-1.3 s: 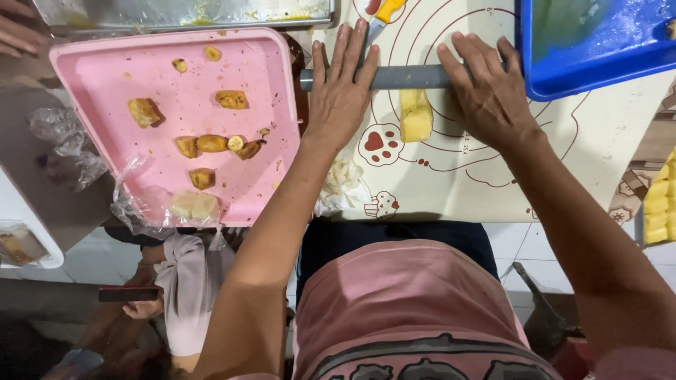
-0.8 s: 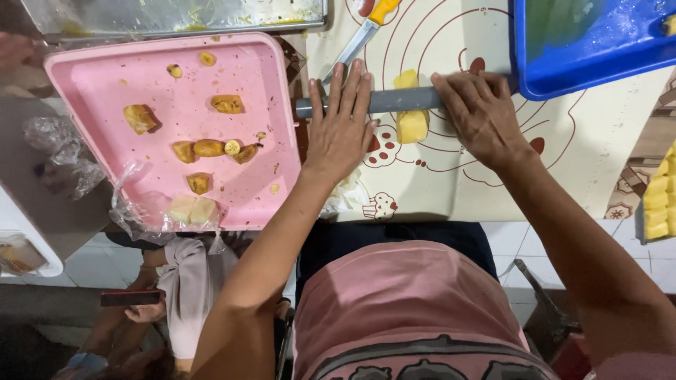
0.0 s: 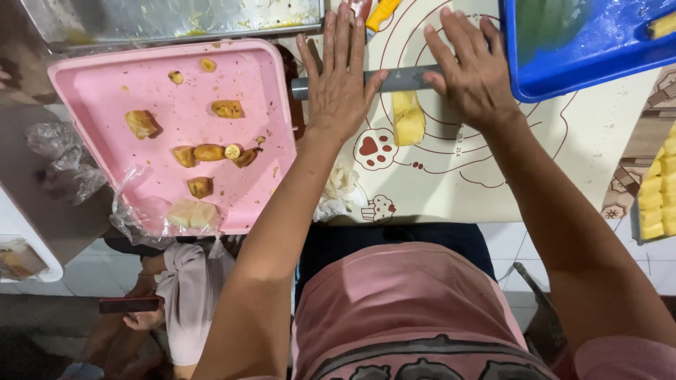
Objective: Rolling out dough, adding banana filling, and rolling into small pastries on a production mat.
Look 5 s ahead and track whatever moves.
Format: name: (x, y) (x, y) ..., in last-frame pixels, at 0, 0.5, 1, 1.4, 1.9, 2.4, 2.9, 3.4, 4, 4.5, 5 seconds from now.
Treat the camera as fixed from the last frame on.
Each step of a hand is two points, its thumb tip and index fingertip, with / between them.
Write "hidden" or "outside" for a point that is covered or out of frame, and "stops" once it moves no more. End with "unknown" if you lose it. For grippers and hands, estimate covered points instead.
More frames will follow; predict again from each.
gray pipe rolling pin: (401, 79) (396, 79) (397, 39) (400, 50) (408, 60) stops
yellow dough with banana filling: (408, 114) (408, 114) (408, 114) (409, 111) (408, 116) (411, 119) (409, 129) (413, 139) (414, 153) (409, 152) (409, 147)
left hand: (385, 67)/(356, 18) (376, 93)/(374, 56) (376, 59)/(364, 27) (377, 72)/(370, 36) (399, 96)/(399, 89) (403, 104)/(401, 100) (411, 143)/(387, 131) (413, 141)/(398, 135) (416, 141)/(402, 137) (411, 150)/(400, 137) (401, 154)/(396, 136)
right hand: (422, 75)/(429, 28) (429, 78)/(416, 64) (426, 62)/(422, 50) (411, 76)/(411, 74) (412, 88)/(411, 85) (421, 108)/(409, 78) (414, 117)/(416, 112) (419, 127)/(414, 114) (430, 147)/(416, 139) (426, 159)/(408, 144) (426, 161)/(411, 137)

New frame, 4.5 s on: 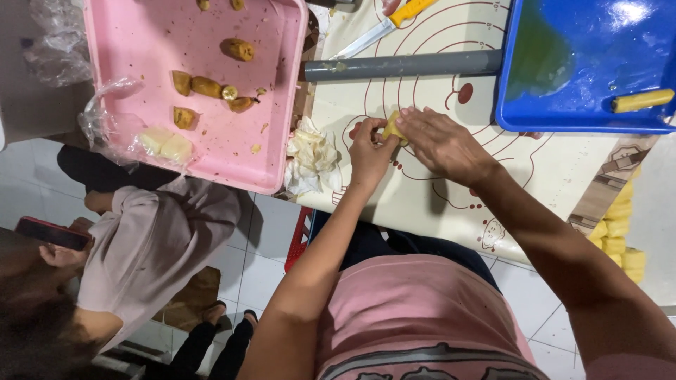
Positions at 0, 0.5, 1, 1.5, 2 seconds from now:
yellow dough with banana filling: (396, 127) (396, 124) (402, 120) (428, 134) (433, 170)
left hand: (394, 136)/(387, 124) (385, 137)/(384, 122) (386, 134)/(392, 121) (411, 122)/(411, 122) (426, 170)/(424, 165)
right hand: (408, 141)/(395, 122) (405, 150)/(399, 121) (403, 144)/(395, 119) (444, 132)/(434, 118) (416, 204)/(473, 149)

